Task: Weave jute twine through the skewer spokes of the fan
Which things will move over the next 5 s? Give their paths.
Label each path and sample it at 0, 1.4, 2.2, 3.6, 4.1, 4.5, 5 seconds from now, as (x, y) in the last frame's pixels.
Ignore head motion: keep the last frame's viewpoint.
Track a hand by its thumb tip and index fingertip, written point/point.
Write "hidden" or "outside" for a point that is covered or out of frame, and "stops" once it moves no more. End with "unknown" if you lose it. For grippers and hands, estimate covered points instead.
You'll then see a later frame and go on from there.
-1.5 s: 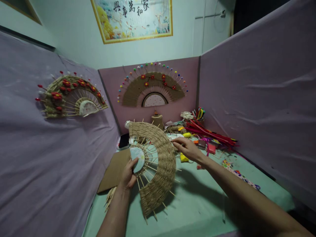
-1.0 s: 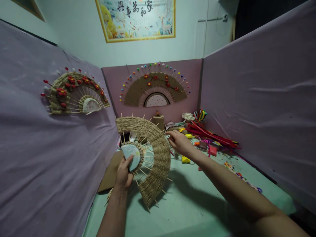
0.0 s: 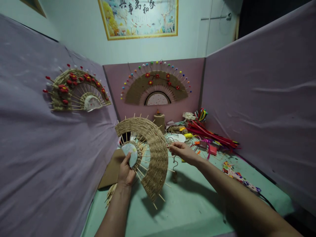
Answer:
woven jute fan with skewer spokes: (144, 153) (145, 155) (148, 147) (148, 145) (145, 146) (148, 145) (160, 151)
jute twine strand: (174, 160) (175, 164) (178, 167) (178, 177) (172, 182) (179, 176) (185, 181)
left hand: (131, 154)/(134, 148) (134, 154)/(135, 148) (137, 149)/(138, 144) (140, 150)/(140, 146) (139, 150)/(138, 147) (141, 150)/(139, 146) (149, 153)/(150, 149)
right hand: (170, 146)/(171, 151) (174, 158)/(170, 158) (179, 164)/(174, 161) (181, 180)/(177, 178) (176, 187)/(172, 185) (182, 177)/(182, 180) (183, 179)/(181, 181)

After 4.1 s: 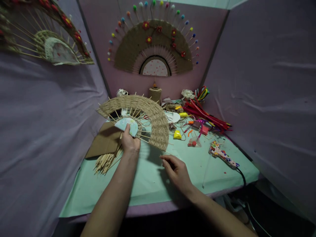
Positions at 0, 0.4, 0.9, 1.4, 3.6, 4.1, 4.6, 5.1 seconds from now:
woven jute fan with skewer spokes: (136, 120) (139, 119) (152, 126) (155, 136) (152, 135) (152, 137) stops
jute twine strand: (162, 156) (170, 152) (175, 156) (177, 160) (186, 147) (180, 131) (169, 163) (174, 166)
left hand: (129, 124)/(127, 120) (131, 124)/(129, 119) (139, 128)/(141, 123) (144, 134)/(146, 132) (158, 161)/(161, 158) (159, 162)/(163, 159) (160, 162)/(164, 157) (160, 163)/(165, 156)
right hand: (165, 160)/(161, 159) (172, 152)/(171, 155) (173, 154)/(170, 155) (174, 158)/(170, 156) (207, 119)/(209, 120) (184, 119)/(184, 119) (168, 173)/(158, 164) (178, 152)/(179, 156)

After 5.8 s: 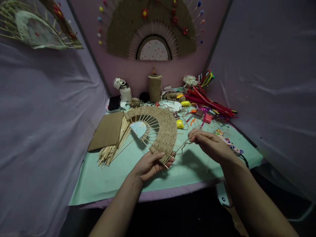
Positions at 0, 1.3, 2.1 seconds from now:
jute twine strand: (183, 146) (177, 149) (180, 141)
left hand: (165, 155)/(169, 150) (156, 145)/(161, 140) (155, 153)/(157, 137)
right hand: (196, 136)/(192, 142) (185, 137)/(183, 142) (182, 137)/(178, 141)

